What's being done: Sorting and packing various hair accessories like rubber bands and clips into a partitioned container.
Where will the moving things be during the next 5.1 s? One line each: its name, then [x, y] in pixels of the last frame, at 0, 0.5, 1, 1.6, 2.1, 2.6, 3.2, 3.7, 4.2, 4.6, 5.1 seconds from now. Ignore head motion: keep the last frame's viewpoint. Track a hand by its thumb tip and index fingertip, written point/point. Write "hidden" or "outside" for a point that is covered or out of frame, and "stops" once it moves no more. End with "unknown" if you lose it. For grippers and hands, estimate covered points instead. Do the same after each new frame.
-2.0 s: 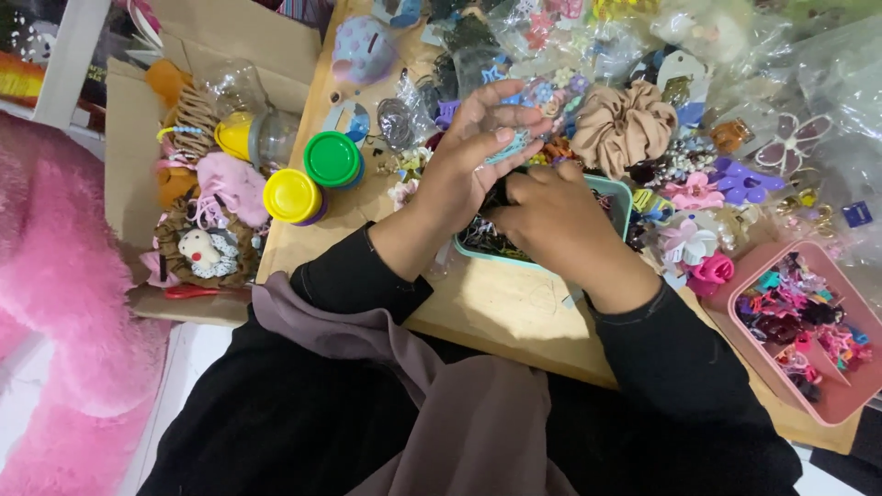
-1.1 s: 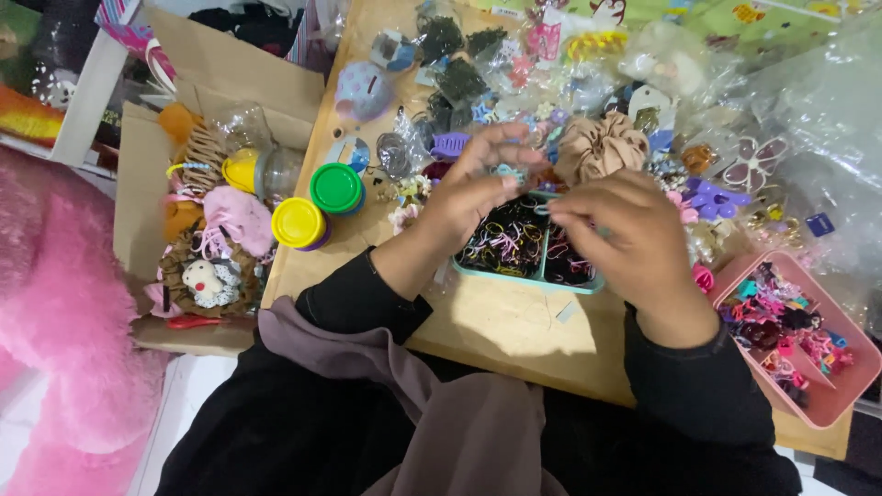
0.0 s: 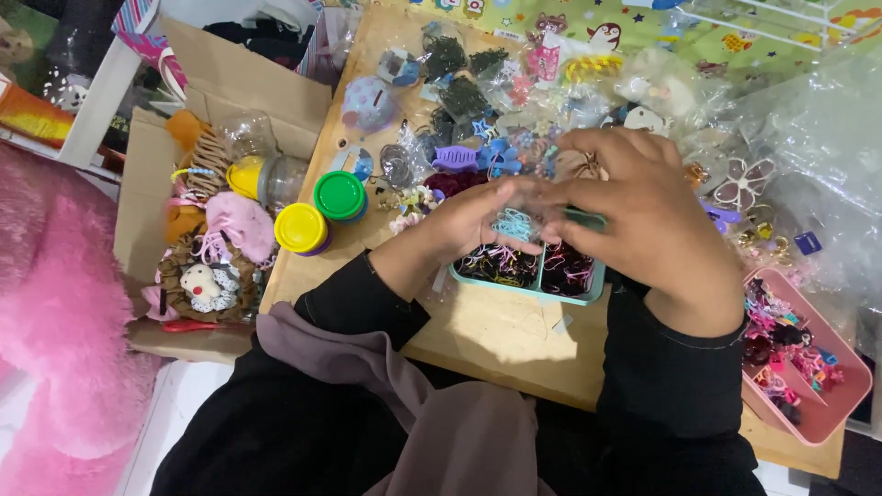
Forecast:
small clear plastic bag of light blue rubber bands: [517, 219] [524, 217] [516, 207] [490, 163] [490, 164] [490, 162] [485, 163] stops
left hand: [514, 179]/[554, 189] [526, 219]/[553, 182] [536, 230]/[553, 188] [498, 170]/[501, 126] stops
right hand: [553, 226]/[537, 202] [569, 211]/[550, 212] [555, 203]/[546, 194] [537, 244]/[533, 251] [563, 227]/[547, 227] [554, 218]/[551, 229] [529, 244]/[513, 245] [519, 247]/[525, 260] [497, 245]/[510, 250] [559, 215]/[515, 220] [557, 231]/[534, 223]

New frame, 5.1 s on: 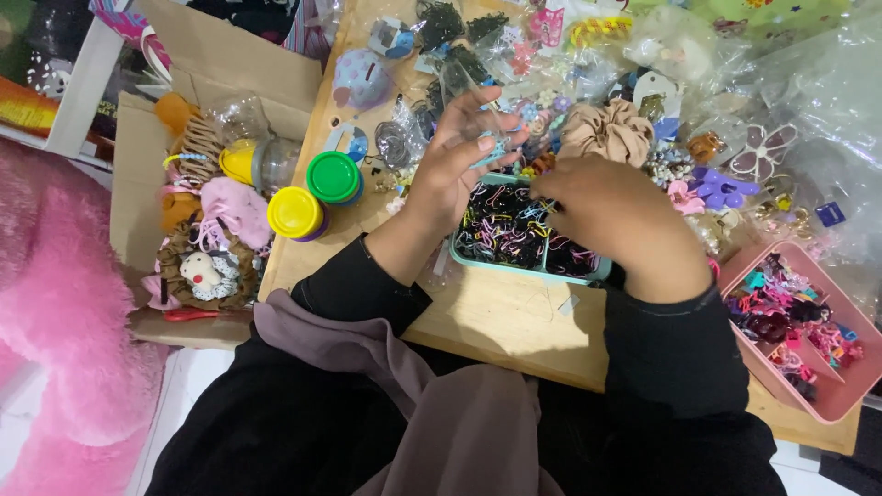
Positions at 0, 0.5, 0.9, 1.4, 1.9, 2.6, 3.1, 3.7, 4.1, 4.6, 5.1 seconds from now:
small clear plastic bag of light blue rubber bands: [481, 136] [485, 138] [500, 145] [531, 189] [526, 171] [504, 152] [499, 150] [526, 175] [530, 177] [507, 154] [492, 144]
light blue rubber band: hidden hidden [539, 190] [555, 151] hidden hidden hidden hidden hidden hidden hidden
light blue rubber band: hidden hidden hidden hidden hidden hidden [530, 195] [573, 176] [577, 169] hidden hidden
left hand: [492, 142]/[496, 96] [490, 141]/[495, 98] [502, 148]/[514, 97] [535, 209]/[557, 152] [533, 178]/[551, 139] [507, 148]/[520, 110] [503, 147]/[515, 108] [530, 188]/[547, 139] [538, 197]/[555, 149] [521, 135]/[532, 114] [493, 128]/[513, 107]
right hand: [562, 210]/[538, 202] [534, 190]/[546, 211] [546, 190]/[552, 189] [568, 138]/[571, 141] [583, 137]/[588, 139] [544, 216]/[540, 209] [536, 202]/[537, 204] [574, 183]/[580, 180] [572, 175]/[585, 169] [598, 161]/[610, 167] [543, 219]/[542, 220]

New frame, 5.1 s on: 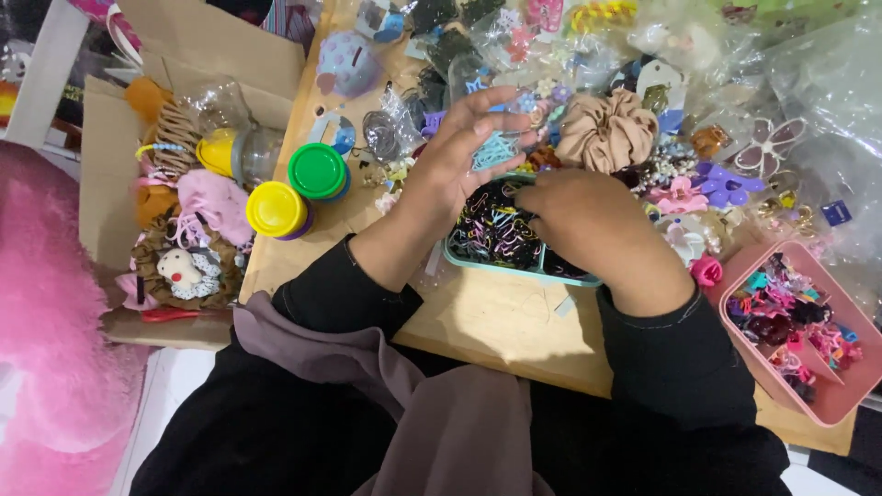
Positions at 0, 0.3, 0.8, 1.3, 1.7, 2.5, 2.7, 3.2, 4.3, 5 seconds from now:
small clear plastic bag of light blue rubber bands: [489, 139] [490, 140] [494, 143] [531, 189] [517, 179] [490, 148] [490, 147] [525, 175] [516, 176] [486, 144]
light blue rubber band: hidden hidden [535, 198] [570, 178] hidden hidden hidden hidden hidden hidden
left hand: [491, 122]/[512, 98] [492, 122]/[513, 100] [490, 128]/[508, 97] [542, 201]/[567, 168] [528, 176]/[548, 150] [493, 138]/[509, 101] [493, 137]/[509, 100] [534, 188]/[548, 145] [509, 124]/[554, 130] [457, 106]/[501, 87]
right hand: [542, 219]/[540, 219] [540, 198]/[556, 217] [548, 195]/[547, 194] [586, 175]/[594, 167] [592, 160]/[620, 144] [506, 215]/[504, 203] [507, 211]/[510, 206] [609, 164]/[612, 159] [615, 152]/[618, 139] [507, 216]/[513, 226]

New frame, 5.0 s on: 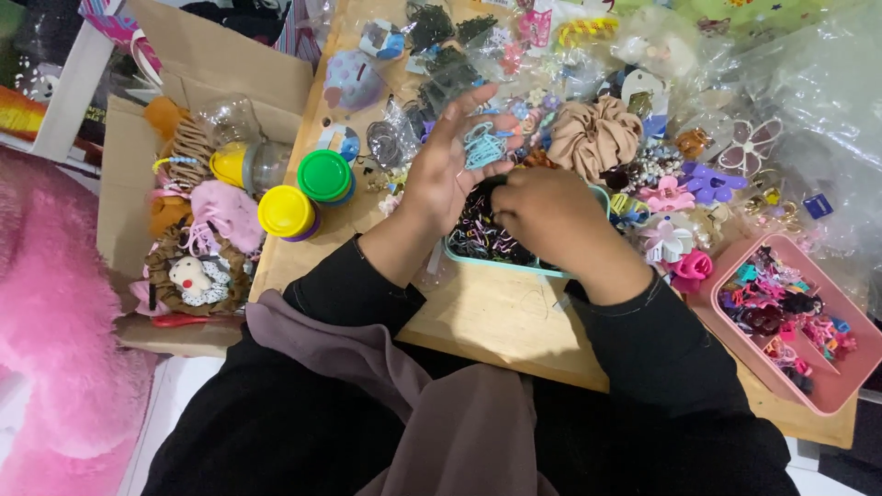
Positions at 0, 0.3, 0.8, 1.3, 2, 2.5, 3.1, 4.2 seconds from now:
small clear plastic bag of light blue rubber bands: [481, 141] [483, 141] [486, 143] [484, 143] [486, 143] [527, 194] [499, 155] [491, 146]
light blue rubber band: hidden hidden hidden hidden [524, 195] [572, 161] hidden hidden
left hand: [453, 105]/[494, 90] [456, 104]/[496, 91] [459, 106]/[499, 92] [460, 105]/[499, 93] [463, 104]/[499, 91] [536, 191]/[551, 165] [488, 121]/[522, 115] [472, 111]/[515, 106]
right hand: [503, 211]/[509, 220] [524, 199]/[527, 203] [534, 203]/[530, 203] [513, 209]/[521, 212] [532, 191]/[528, 185] [583, 154]/[594, 154] [570, 161]/[570, 155] [548, 199]/[550, 204]

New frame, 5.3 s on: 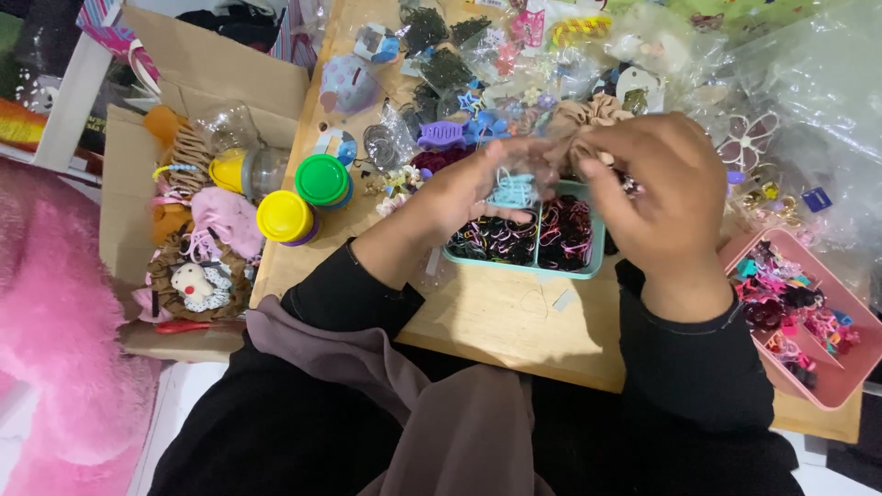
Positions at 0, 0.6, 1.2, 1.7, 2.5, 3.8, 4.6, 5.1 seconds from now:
small clear plastic bag of light blue rubber bands: [514, 185] [527, 193] [529, 184] [538, 203] [457, 124] [465, 119] [466, 120] [481, 131]
light blue rubber band: hidden hidden hidden hidden hidden hidden [499, 203] [517, 164]
left hand: [504, 134]/[548, 145] [485, 147]/[550, 144] [542, 208]/[549, 138] [533, 224]/[566, 167] [477, 138]/[453, 80] [487, 131]/[463, 80] [485, 131]/[465, 79] [501, 154]/[492, 89]
right hand: [587, 155]/[586, 143] [556, 211]/[559, 204] [580, 199]/[594, 186] [566, 219]/[572, 219] [513, 235]/[486, 222] [534, 195]/[523, 199] [504, 199]/[498, 200] [534, 163]/[530, 154]

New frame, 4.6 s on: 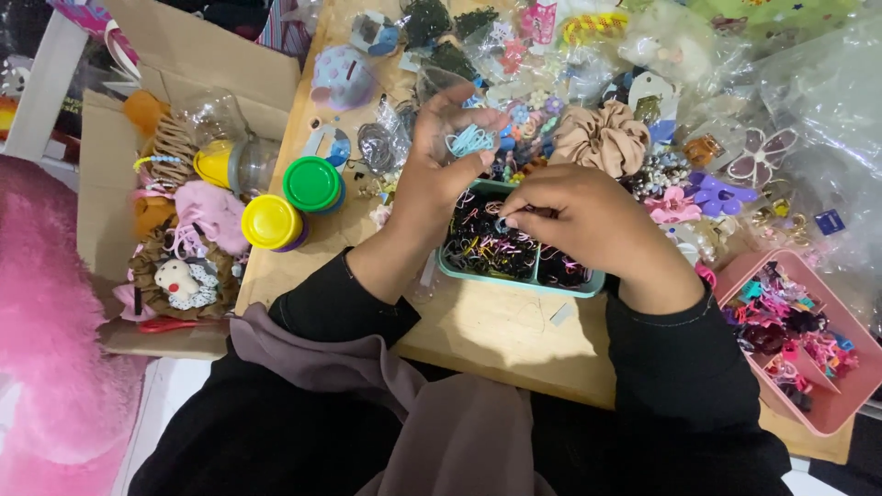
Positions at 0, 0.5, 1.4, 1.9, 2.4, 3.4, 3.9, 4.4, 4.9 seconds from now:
small clear plastic bag of light blue rubber bands: [469, 135] [485, 148] [523, 230] [524, 215] [481, 160] [479, 157] stops
light blue rubber band: [502, 225] [523, 190] hidden hidden hidden hidden hidden hidden hidden
left hand: [489, 149]/[469, 89] [506, 175]/[498, 103] [525, 202]/[565, 192] [531, 240]/[562, 188] [467, 134]/[503, 119] [462, 124]/[496, 123] [452, 123]/[486, 117] [454, 122]/[485, 114] [448, 119]/[483, 110]
right hand: [507, 221]/[500, 221] [542, 190]/[538, 181] [627, 189]/[560, 192] [588, 209]/[564, 219] [529, 229]/[533, 239] [516, 210]/[506, 213] [504, 231]/[512, 238] [512, 229]/[510, 228] [520, 220]/[518, 210]

